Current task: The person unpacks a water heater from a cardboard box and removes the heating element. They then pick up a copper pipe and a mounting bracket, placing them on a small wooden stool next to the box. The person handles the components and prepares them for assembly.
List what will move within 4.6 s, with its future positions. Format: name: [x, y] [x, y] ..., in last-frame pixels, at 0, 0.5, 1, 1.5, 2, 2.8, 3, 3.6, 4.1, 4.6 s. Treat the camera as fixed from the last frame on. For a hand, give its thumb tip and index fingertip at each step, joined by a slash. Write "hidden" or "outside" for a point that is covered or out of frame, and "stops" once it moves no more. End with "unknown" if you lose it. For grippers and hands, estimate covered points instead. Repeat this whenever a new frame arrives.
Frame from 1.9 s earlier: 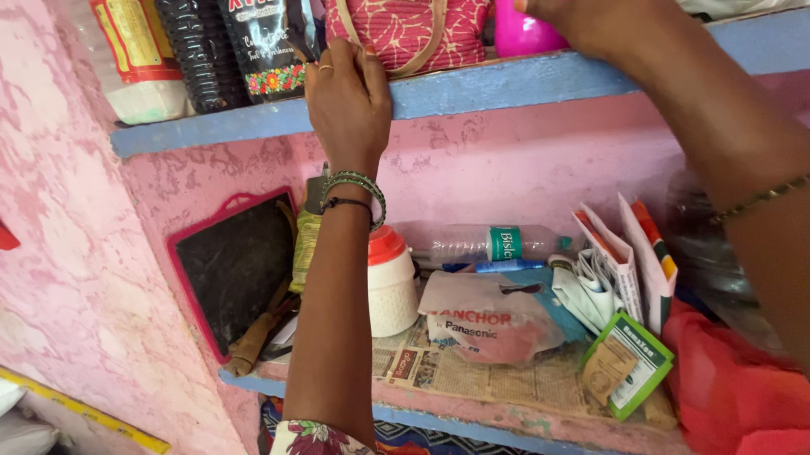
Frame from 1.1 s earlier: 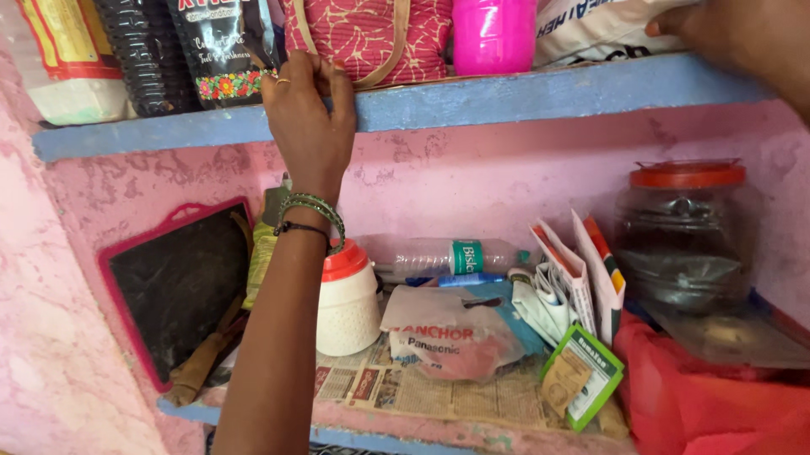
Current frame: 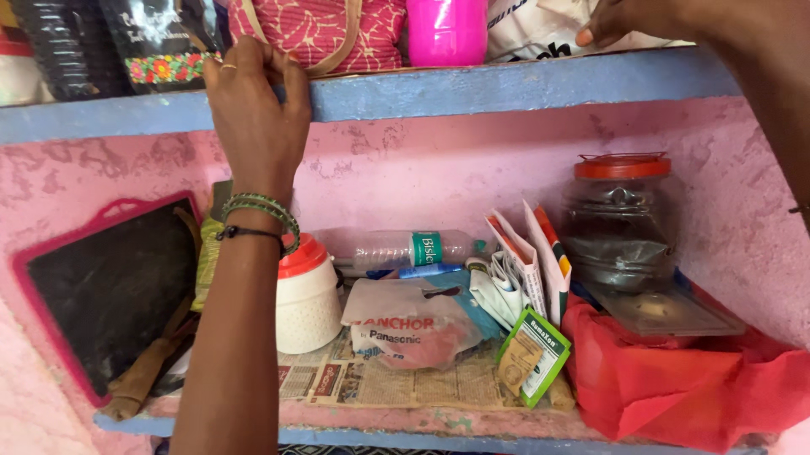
small green packet: [532, 358] [532, 358] [532, 358] [532, 358] [532, 358] [539, 352] [558, 342] [626, 306] [721, 283] [704, 274]

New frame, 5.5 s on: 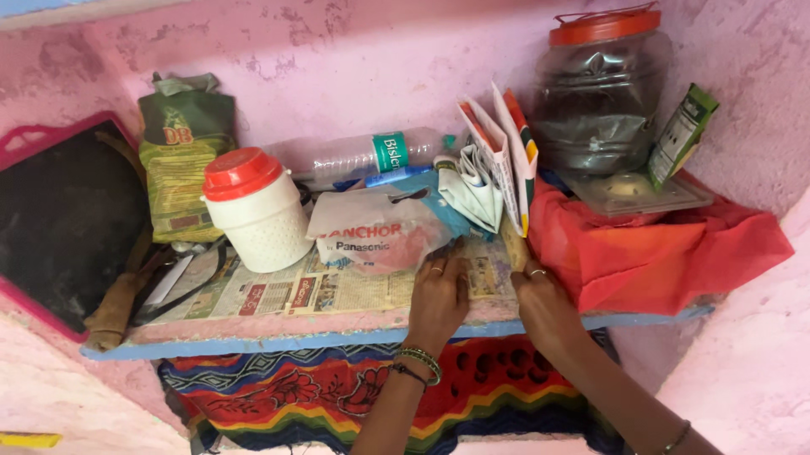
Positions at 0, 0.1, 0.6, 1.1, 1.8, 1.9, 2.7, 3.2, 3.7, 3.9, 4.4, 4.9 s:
folded white bag: [471, 190] [471, 190] [471, 190] [471, 190] [469, 176] [474, 169] [483, 192] [484, 181] [476, 184] [475, 201] [487, 198] [487, 198]
Anchor Panasonic plastic bag: [380, 230] [380, 230] [380, 230] [380, 230] [380, 230] [380, 230] [380, 230] [380, 230] [380, 230] [380, 230] [387, 224] [400, 223]
left hand: [461, 278]/[465, 267] [461, 278]/[464, 267] [456, 282]/[458, 255] [448, 278]/[448, 245] [436, 280]/[442, 252] [437, 279]/[443, 252] [438, 275]/[444, 250] [441, 277]/[445, 252] [442, 278]/[445, 253] [446, 277]/[447, 252] [427, 277]/[413, 246] [404, 278]/[391, 237]
right hand: [525, 296]/[515, 284] [515, 299]/[506, 289] [481, 293]/[477, 283] [488, 265]/[480, 257] [448, 207]/[462, 160] [462, 201]/[460, 162] [479, 230]/[473, 188] [476, 223]/[466, 181] [486, 232]/[466, 200] [508, 233]/[499, 212] [454, 259]/[437, 237] [454, 271]/[429, 242]

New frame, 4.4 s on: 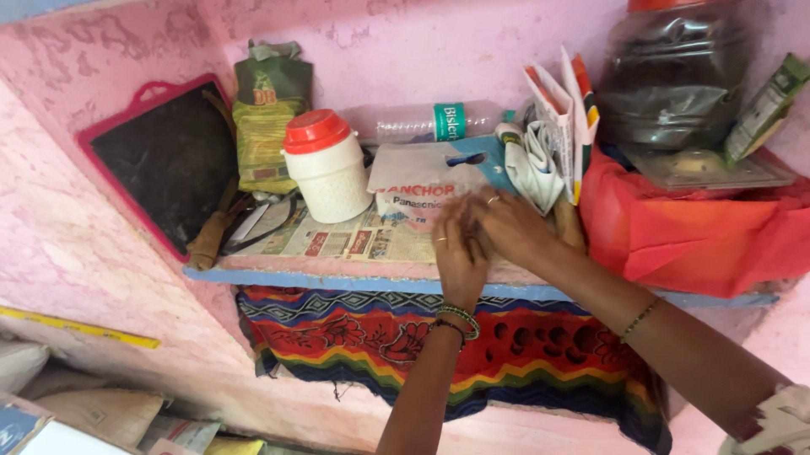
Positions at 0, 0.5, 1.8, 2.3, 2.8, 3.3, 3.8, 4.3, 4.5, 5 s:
Anchor Panasonic plastic bag: [437, 183] [450, 185] [462, 187] stops
wooden-handled sickle: [209, 239] [209, 239] [209, 239] [223, 235] [187, 225] [201, 221] [205, 211] [214, 235] [216, 234] [231, 226]
left hand: [470, 239]/[460, 208] [450, 240]/[441, 201] [261, 300]/[243, 285] [233, 256]/[216, 248] [201, 243]/[178, 242] [218, 225]/[169, 216] [178, 216]/[166, 215] [223, 238]/[183, 243] [232, 245]/[189, 235] [236, 256]/[207, 228]
right hand: [500, 225]/[485, 203] [499, 239]/[477, 208] [330, 301]/[323, 272] [324, 295]/[309, 252] [325, 295]/[311, 251] [325, 294]/[312, 251] [319, 290]/[312, 250] [314, 282]/[307, 256] [314, 281]/[305, 254] [303, 299]/[299, 255]

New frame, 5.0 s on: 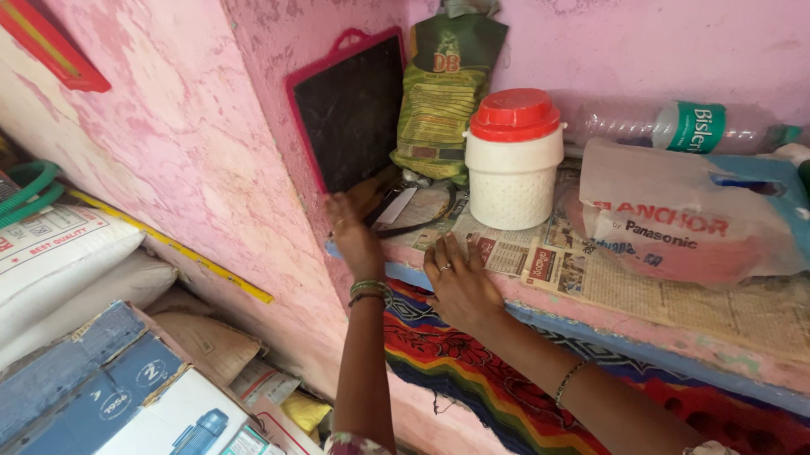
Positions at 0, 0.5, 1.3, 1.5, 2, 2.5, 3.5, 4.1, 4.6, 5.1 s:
left hand: [357, 229]/[336, 192] [373, 228]/[353, 204] [348, 254]/[330, 244] [337, 249]/[328, 229] [341, 243]/[331, 227] [343, 233]/[331, 210] [328, 252]/[334, 231] [355, 302]/[358, 286] outside/[308, 439] outside
right hand: [430, 300]/[435, 249] [429, 297]/[433, 247] [436, 285]/[434, 247] [434, 286]/[434, 247] [435, 284]/[433, 245] [438, 277]/[434, 245] [441, 278]/[437, 245] [436, 278]/[437, 242] [429, 312]/[421, 272] outside

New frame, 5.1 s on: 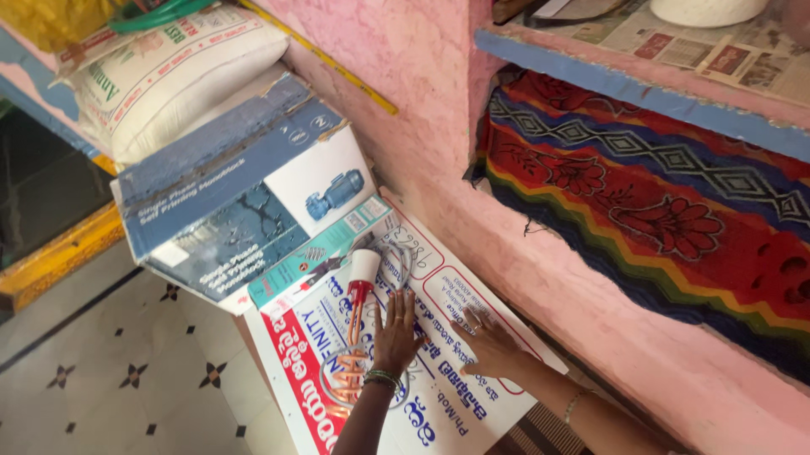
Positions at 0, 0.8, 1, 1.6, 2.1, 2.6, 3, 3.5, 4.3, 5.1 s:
immersion water heater rod: [358, 294] [358, 294] [358, 294] [358, 294] [358, 294] [267, 286] outside stops
narrow teal and white heater box: [319, 254] [319, 254] [319, 254] [319, 254] [319, 254] [319, 254] [324, 239] [299, 249] [285, 218] [307, 239]
left hand: [427, 341]/[407, 295] [415, 340]/[412, 315] [416, 337]/[412, 312] [408, 353]/[411, 322] [415, 357]/[413, 324] [384, 334]/[383, 325] [304, 281]/[300, 240] [269, 274]/[279, 245] [261, 230]/[300, 226] [273, 252]/[309, 241]
right hand: [466, 373]/[455, 321] [474, 377]/[446, 312] [473, 363]/[450, 308] [477, 366]/[444, 307] [474, 372]/[444, 309] [462, 366]/[435, 319] [413, 394]/[418, 347] [393, 381]/[400, 362] [228, 307]/[240, 293] [271, 320]/[281, 304]

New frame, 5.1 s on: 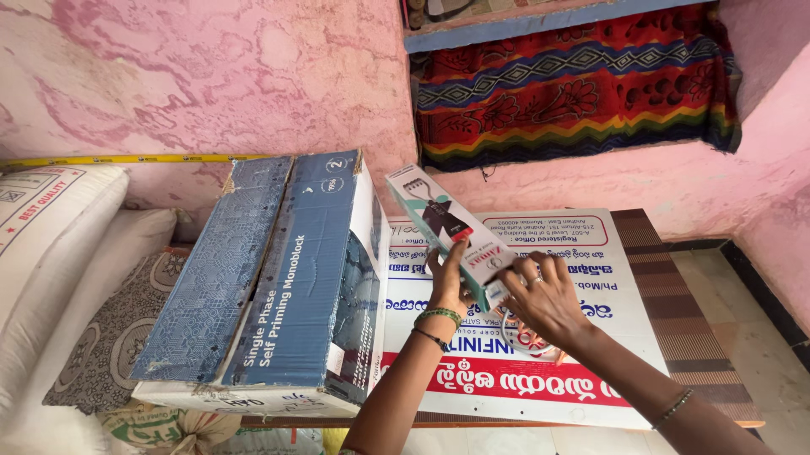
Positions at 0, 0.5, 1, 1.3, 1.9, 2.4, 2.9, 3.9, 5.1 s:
immersion water heater rod: [532, 336] [532, 336] [532, 336] [532, 336] [532, 336] [532, 336] [532, 336] [532, 336] [466, 276]
narrow teal and white heater box: [452, 233] [457, 225] [457, 227] [449, 247] [445, 252] [443, 268] [438, 257] [448, 253] [448, 253]
left hand: [466, 241]/[442, 244] [471, 245]/[439, 244] [469, 247]/[438, 246] [427, 239]/[451, 242] [423, 247]/[451, 246] [415, 269]/[449, 258] [433, 287]/[431, 276] [466, 284]/[446, 233] [461, 278]/[440, 235]
right hand: [503, 299]/[505, 273] [513, 313]/[516, 291] [514, 315]/[518, 296] [522, 320]/[517, 310] [506, 278]/[494, 254] [463, 319]/[467, 225] [468, 302]/[446, 217] [484, 278]/[488, 274] [497, 301]/[500, 282]

